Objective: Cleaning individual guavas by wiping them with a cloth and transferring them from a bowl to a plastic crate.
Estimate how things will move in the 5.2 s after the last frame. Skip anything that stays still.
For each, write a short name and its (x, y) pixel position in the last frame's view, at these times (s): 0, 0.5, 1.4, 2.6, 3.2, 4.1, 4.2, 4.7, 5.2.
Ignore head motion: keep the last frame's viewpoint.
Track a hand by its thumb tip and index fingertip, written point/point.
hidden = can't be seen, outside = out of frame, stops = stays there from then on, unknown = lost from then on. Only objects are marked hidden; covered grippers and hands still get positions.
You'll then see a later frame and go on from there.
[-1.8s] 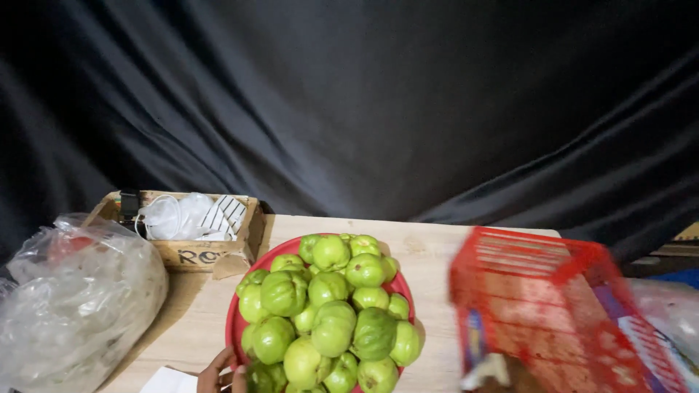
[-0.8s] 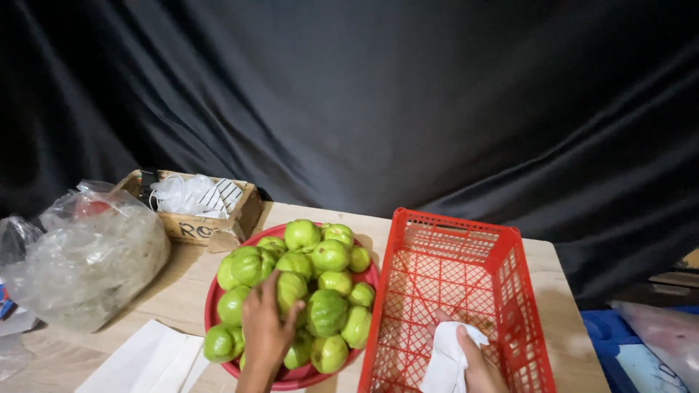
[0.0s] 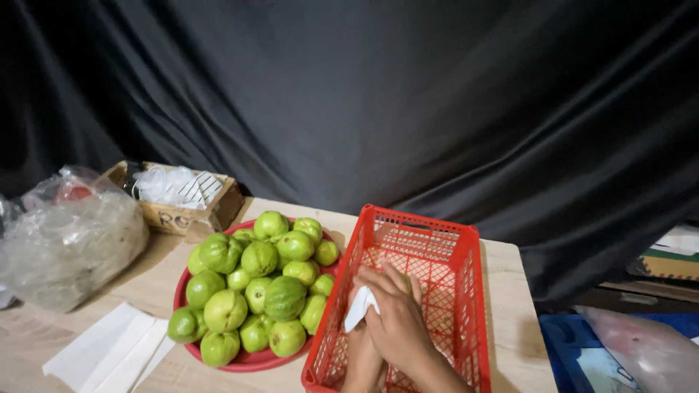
white wiping tissue: (362, 308) (401, 295) (426, 279) (389, 295) (415, 296) (387, 293) (395, 293) (434, 306) (426, 326)
light green guava: (398, 288) (385, 308) (401, 280) (393, 287) (404, 288) (394, 281) (396, 285) (419, 305) (419, 296)
left hand: (384, 309)/(367, 283) (387, 303)/(380, 287) (390, 273)/(399, 268) (398, 298)/(395, 269) (411, 302)/(391, 269) (405, 304)/(394, 262) (406, 306)/(395, 261) (416, 327)/(414, 272) (410, 303)/(410, 272)
right hand: (372, 307)/(353, 281) (401, 292)/(394, 268) (432, 278)/(436, 248) (392, 292)/(381, 267) (412, 271)/(404, 260) (396, 286)/(387, 260) (399, 286)/(394, 254) (421, 277)/(418, 275) (438, 277)/(429, 272)

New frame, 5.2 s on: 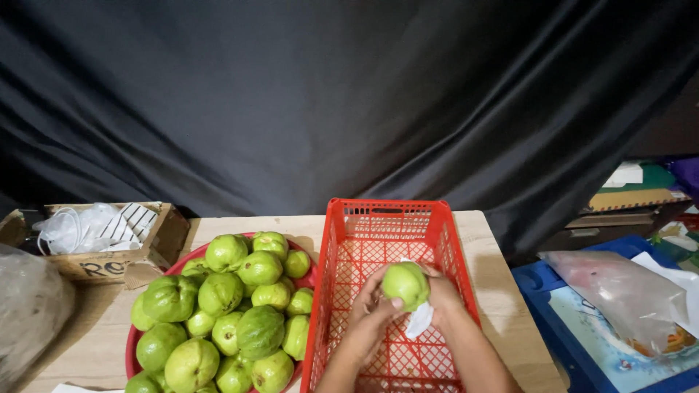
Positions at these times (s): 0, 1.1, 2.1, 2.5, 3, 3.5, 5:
white wiping tissue: (418, 314) (423, 290) (440, 248) (401, 256) (382, 266) (414, 258) (407, 277)
light green guava: (405, 285) (398, 287) (393, 281) (392, 285) (385, 286) (410, 292) (412, 306)
left hand: (403, 303)/(395, 268) (413, 311)/(393, 265) (389, 285)/(386, 264) (383, 287)/(387, 266) (391, 287)/(387, 263) (417, 315)/(397, 264) (428, 334)/(406, 275)
right hand: (420, 262)/(410, 258) (403, 251)/(390, 252) (479, 222)/(467, 229) (417, 263)/(408, 239) (391, 270)/(384, 253) (417, 255)/(403, 248) (412, 272)/(396, 266)

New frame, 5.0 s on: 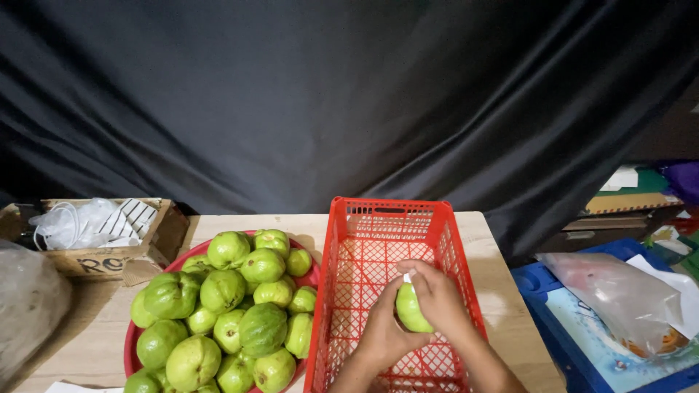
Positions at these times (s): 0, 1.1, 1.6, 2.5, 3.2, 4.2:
white wiping tissue: (410, 277) (409, 275) (414, 277) (421, 274) (416, 273) (388, 276)
light green guava: (415, 307) (412, 303) (409, 300) (408, 297) (415, 301) (390, 297)
left hand: (431, 334)/(408, 276) (433, 331)/(405, 278) (427, 328)/(404, 275) (431, 324)/(400, 275) (434, 331)/(406, 276) (387, 285)/(397, 270)
right hand: (415, 273)/(398, 267) (416, 272)/(399, 270) (419, 271)/(405, 264) (423, 268)/(409, 261) (410, 267)/(397, 265) (391, 276)/(383, 272)

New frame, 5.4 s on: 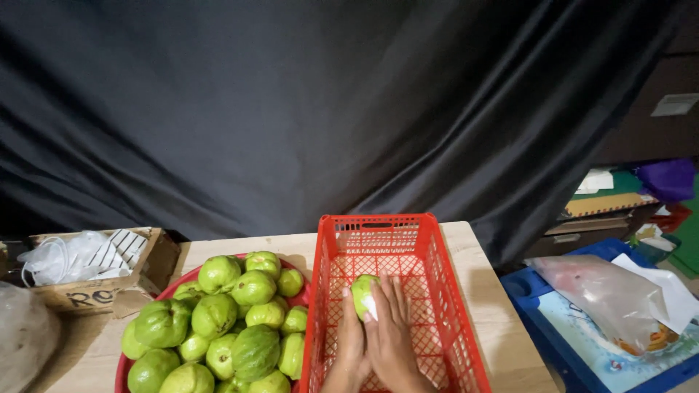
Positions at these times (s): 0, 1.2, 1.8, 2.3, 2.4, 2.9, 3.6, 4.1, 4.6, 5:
white wiping tissue: (370, 308) (394, 260) (387, 283) (390, 303) (391, 307) (394, 328) (396, 339) (394, 339) (390, 338) (386, 329)
light green guava: (368, 296) (375, 300) (396, 311) (374, 294) (370, 294) (358, 272) (350, 265) (349, 263) (345, 262) (346, 268)
left hand: (344, 291)/(374, 285) (372, 293)/(382, 282) (416, 332)/(389, 289) (391, 307)/(368, 278) (387, 306)/(356, 277) (379, 275)/(341, 257) (336, 260)/(339, 257) (353, 271)/(340, 258) (350, 272)/(341, 256) (324, 298)/(309, 278)
right hand: (373, 311)/(374, 280) (394, 263)/(378, 261) (383, 280)/(371, 284) (390, 274)/(381, 277) (386, 281)/(379, 284) (389, 310)/(385, 302) (398, 333)/(394, 312) (398, 339)/(391, 319) (391, 331)/(385, 314) (388, 329)/(380, 305)

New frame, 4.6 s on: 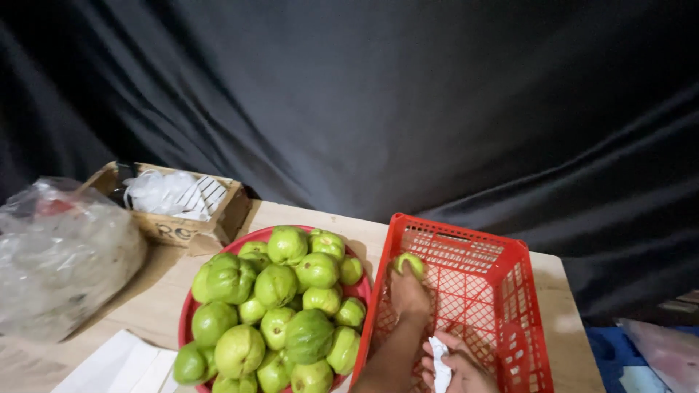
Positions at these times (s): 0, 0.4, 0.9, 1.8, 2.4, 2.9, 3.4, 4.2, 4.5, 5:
white wiping tissue: (440, 364) (440, 355) (430, 344) (453, 331) (431, 300) (419, 335) (404, 370) (424, 339) (445, 307) (433, 334)
dark green bumpy guava: (309, 335) (309, 335) (313, 333) (427, 319) (446, 342) (419, 329) (430, 328) (432, 334) (459, 353) (433, 328)
left hand: (412, 279)/(405, 260) (387, 308)/(375, 281) (330, 352)/(301, 308) (405, 289)/(427, 295) (426, 307)/(441, 318) (406, 305)/(422, 315) (395, 325)/(398, 321) (416, 300)/(441, 319) (444, 315)/(455, 319) (416, 310)/(426, 310)
right hand: (444, 357)/(439, 335) (443, 357)/(438, 326) (432, 356)/(434, 334) (458, 334)/(455, 313) (437, 299)/(422, 294) (434, 339)/(425, 309) (422, 365)/(405, 349) (435, 340)/(426, 313) (454, 304)/(436, 299) (431, 334)/(433, 305)

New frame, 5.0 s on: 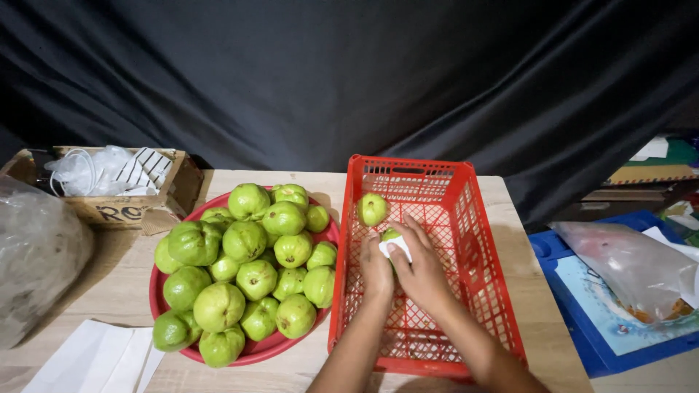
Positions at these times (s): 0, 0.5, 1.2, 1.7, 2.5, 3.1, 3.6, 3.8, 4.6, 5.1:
white wiping tissue: (394, 248) (404, 227) (418, 232) (436, 230) (406, 239) (421, 215) (395, 242) (406, 224) (394, 241) (412, 222)
dark green bumpy guava: (394, 246) (414, 259) (415, 261) (419, 250) (399, 254) (412, 242) (400, 257) (416, 262) (415, 255) (415, 252)
left hand: (378, 234)/(388, 234) (395, 240)/(401, 231) (409, 248)/(412, 231) (401, 230)/(412, 241) (397, 232)/(397, 238) (397, 225)/(405, 225) (389, 232)/(405, 236) (400, 237)/(414, 232) (392, 237)/(406, 244) (403, 237)/(391, 228)
right hand: (392, 248)/(391, 224) (415, 230)/(400, 225) (420, 236)/(414, 240) (439, 238)/(430, 221) (413, 247)/(401, 229) (419, 220)/(413, 211) (404, 250)/(390, 225) (412, 225)/(400, 222) (398, 245)/(385, 233) (417, 219)/(409, 215)

